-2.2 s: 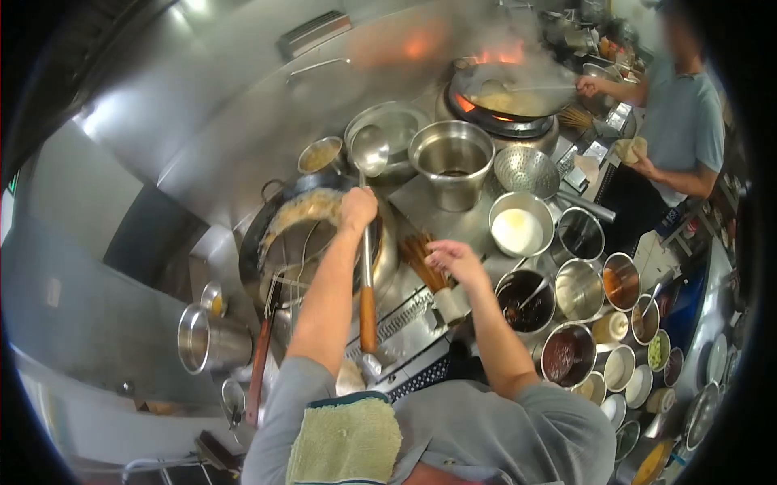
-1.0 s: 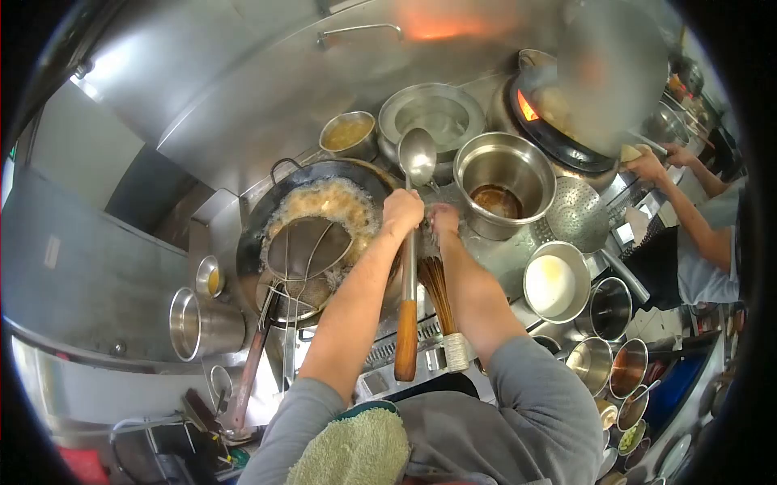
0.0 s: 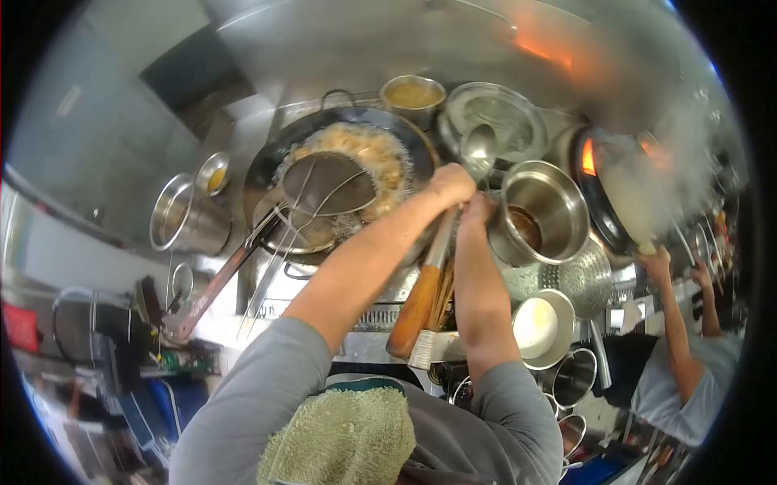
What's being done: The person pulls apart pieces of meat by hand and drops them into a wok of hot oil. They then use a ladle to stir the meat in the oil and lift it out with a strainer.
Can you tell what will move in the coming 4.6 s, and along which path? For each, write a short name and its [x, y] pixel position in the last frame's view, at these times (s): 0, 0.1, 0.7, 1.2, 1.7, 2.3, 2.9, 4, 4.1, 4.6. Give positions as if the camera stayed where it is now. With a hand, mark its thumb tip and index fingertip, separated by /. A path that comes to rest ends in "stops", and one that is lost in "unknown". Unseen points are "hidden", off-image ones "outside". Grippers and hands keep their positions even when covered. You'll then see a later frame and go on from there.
long steel ladle with wooden handle: [448, 223] [444, 231] [472, 192] [443, 223] [463, 187] [422, 191] [468, 185] [486, 167] [484, 169] [461, 228]
left hand: [464, 193]/[454, 191] [463, 194]/[456, 195] [484, 150]/[486, 159] [471, 182]/[468, 193] [483, 144]/[472, 152] [463, 155]/[457, 167] [482, 141]/[476, 150] [373, 328]/[379, 318] [370, 329]/[376, 320] [403, 297]/[406, 301]
right hand: [474, 195]/[476, 189] [470, 200]/[475, 193] [470, 217]/[479, 227] [480, 197]/[477, 196] [465, 213]/[467, 219] [475, 195]/[471, 189] [484, 198]/[469, 199] [474, 176]/[475, 180] [476, 173]/[477, 179] [465, 227]/[467, 235]

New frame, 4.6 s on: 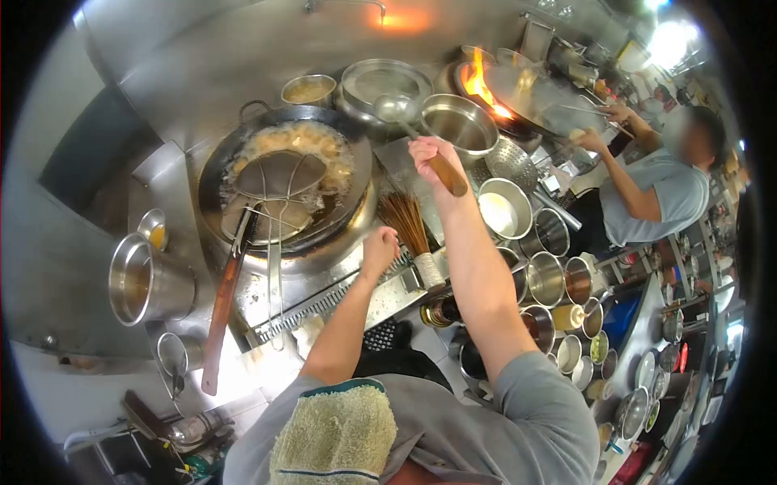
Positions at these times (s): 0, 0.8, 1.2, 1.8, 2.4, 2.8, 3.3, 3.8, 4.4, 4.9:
long steel ladle with wooden handle: [419, 139] [475, 236] [472, 228] [475, 233] [455, 232] [441, 235] [435, 208] [410, 108] [422, 115] [435, 212]
left hand: [392, 233]/[395, 236] [396, 185]/[402, 185] [396, 179]/[399, 179] [400, 187]/[402, 185] [429, 190]/[436, 204] [435, 177]/[441, 197] [418, 197]/[423, 202] [393, 228]/[383, 235] [397, 215]/[402, 223] [395, 216]/[388, 219]
right hand: [422, 137]/[425, 142] [484, 250]/[480, 247] [482, 249]/[474, 241] [483, 260]/[473, 248] [453, 259]/[452, 244] [443, 265]/[455, 244] [437, 236]/[441, 218] [402, 119]/[406, 119] [424, 112]/[430, 118] [445, 213]/[434, 215]

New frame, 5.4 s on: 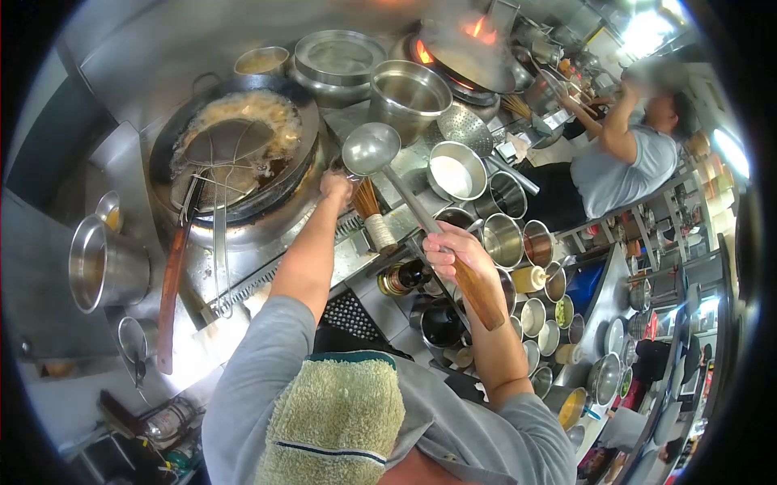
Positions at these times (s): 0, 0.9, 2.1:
long steel ladle with wooden handle: [416, 209] [387, 282] [198, 360]
left hand: [342, 174]/[345, 175] [325, 299]/[321, 281] [234, 409]/[227, 410]
right hand: [434, 237]/[436, 237] [415, 314]/[402, 280] [409, 383]/[412, 370]

